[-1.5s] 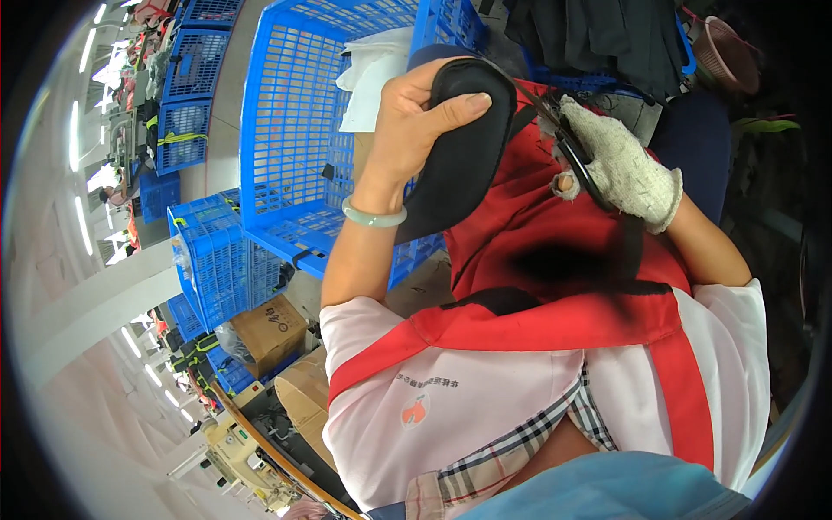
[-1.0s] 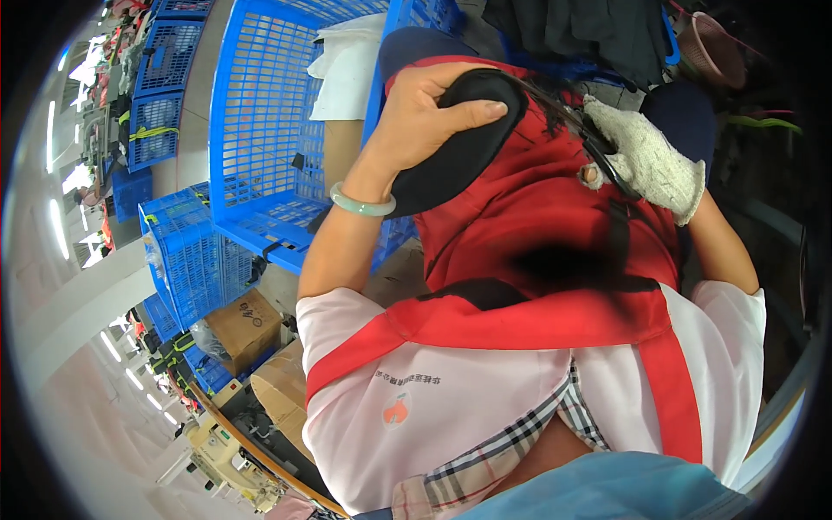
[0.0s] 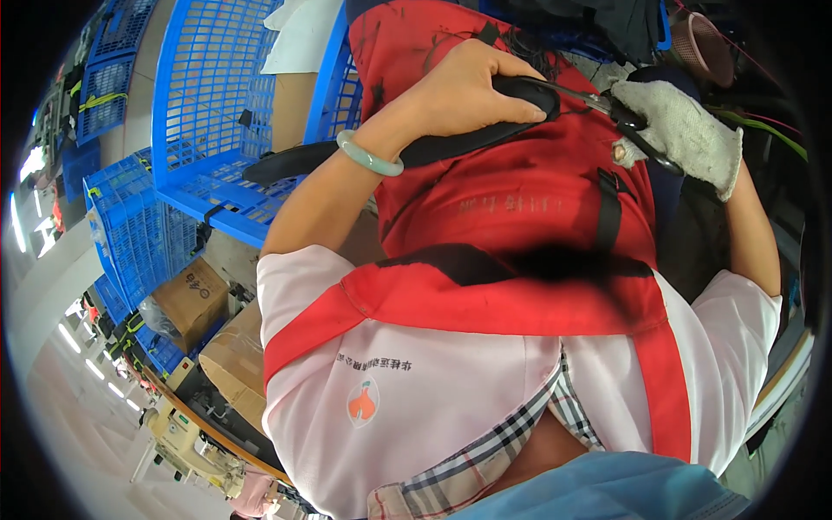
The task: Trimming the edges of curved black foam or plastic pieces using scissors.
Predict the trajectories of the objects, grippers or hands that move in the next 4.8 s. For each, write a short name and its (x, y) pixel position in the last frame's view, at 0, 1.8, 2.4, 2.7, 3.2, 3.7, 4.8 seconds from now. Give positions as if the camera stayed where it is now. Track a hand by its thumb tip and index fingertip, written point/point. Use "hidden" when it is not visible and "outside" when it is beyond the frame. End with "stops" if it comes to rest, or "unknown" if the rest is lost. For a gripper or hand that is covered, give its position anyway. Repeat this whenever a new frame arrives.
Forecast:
curved black foam strap: (416, 151) (327, 21) (343, 20) (335, 23) (350, 18) (342, 18) (377, 33)
metal scissors with black handles: (608, 107) (543, 96) (540, 101) (540, 101) (530, 98) (522, 94) (517, 89)
left hand: (538, 120)/(542, 94) (464, 61)/(443, 31) (471, 66)/(454, 36) (464, 76)/(446, 46) (448, 72)/(434, 44) (461, 76)/(445, 47) (423, 66)/(419, 42)
right hand: (614, 150)/(631, 107) (534, 152)/(549, 109) (536, 148)/(552, 114) (539, 133)/(556, 125) (526, 131)/(542, 112) (514, 134)/(532, 106) (513, 125)/(523, 97)

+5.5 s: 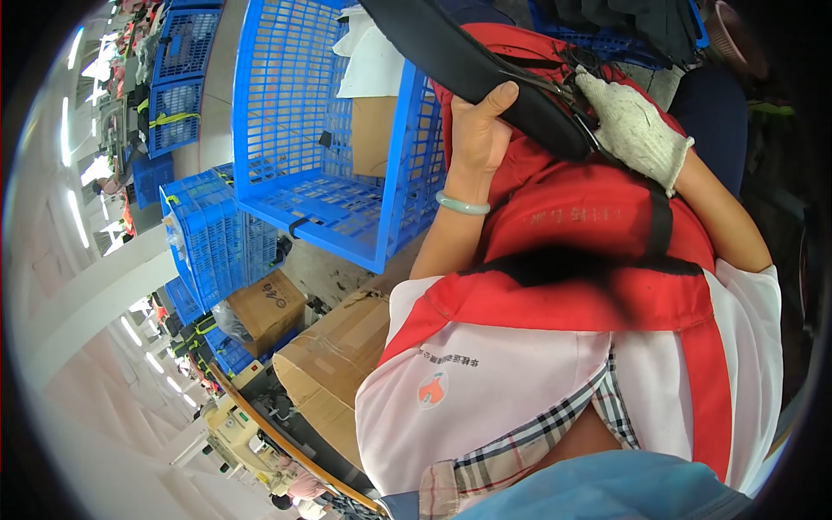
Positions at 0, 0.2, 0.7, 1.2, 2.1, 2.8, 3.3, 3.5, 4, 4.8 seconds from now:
curved black foam strap: (449, 58) (443, 58) (445, 58) (455, 62) (426, 66) (463, 54) (471, 57) (479, 68) (484, 68) (491, 75)
metal scissors with black handles: (568, 95) (567, 98) (568, 100) (567, 97) (565, 44) (553, 65) (553, 64) (554, 69) (567, 73) (560, 71)
left hand: (513, 87)/(496, 63) (509, 88)/(494, 62) (511, 90)/(500, 66) (516, 91)/(507, 69) (428, 67)/(424, 49) (487, 66)/(465, 38) (507, 69)/(481, 42) (492, 72)/(472, 45) stops
right hand: (579, 122)/(577, 77) (580, 124)/(577, 80) (585, 128)/(579, 82) (576, 120)/(577, 78) (578, 65)/(572, 80) (583, 102)/(569, 51) (572, 92)/(565, 42) (566, 93)/(562, 59) (592, 118)/(581, 53) (583, 97)/(574, 60)

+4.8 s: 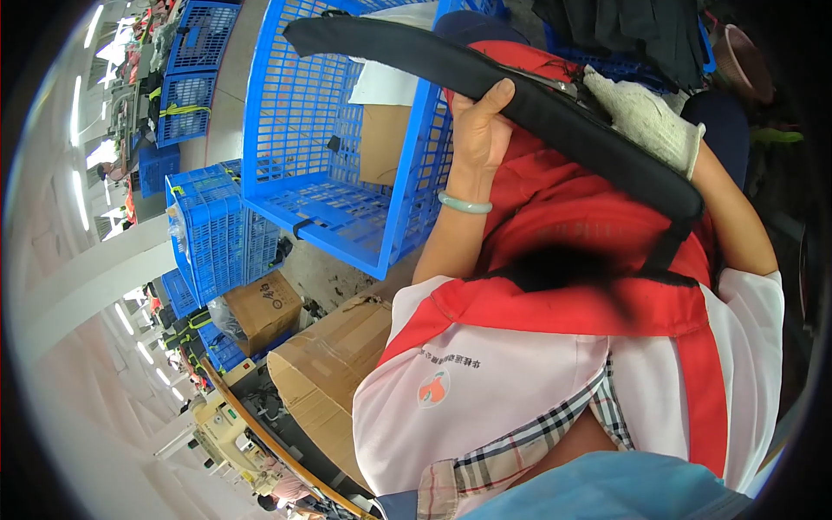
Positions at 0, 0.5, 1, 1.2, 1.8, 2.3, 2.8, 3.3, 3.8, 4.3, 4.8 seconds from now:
curved black foam strap: (507, 91) (515, 98) (527, 105) (525, 104) (530, 110) stops
metal scissors with black handles: (572, 91) (574, 96) (576, 97) (564, 91) (563, 93) (564, 91) (549, 78) (560, 78) (544, 66) (549, 70) (544, 66)
left hand: (508, 85)/(487, 59) (519, 91)/(504, 69) (503, 85)/(490, 63) (512, 88)/(498, 66) (500, 82)/(479, 60) (507, 84)/(493, 65) (489, 70)/(470, 51) (490, 72)/(475, 52) (477, 59)/(464, 44) (457, 58)/(448, 40) (461, 59)/(444, 36)
right hand: (592, 118)/(586, 81) (594, 125)/(585, 97) (590, 116)/(584, 89) (588, 115)/(575, 80) (582, 116)/(575, 88) (577, 112)/(580, 95) (571, 104)/(559, 69) (566, 99)/(565, 74) (556, 86)/(549, 51) (552, 85)/(562, 73) (557, 84)/(555, 66)

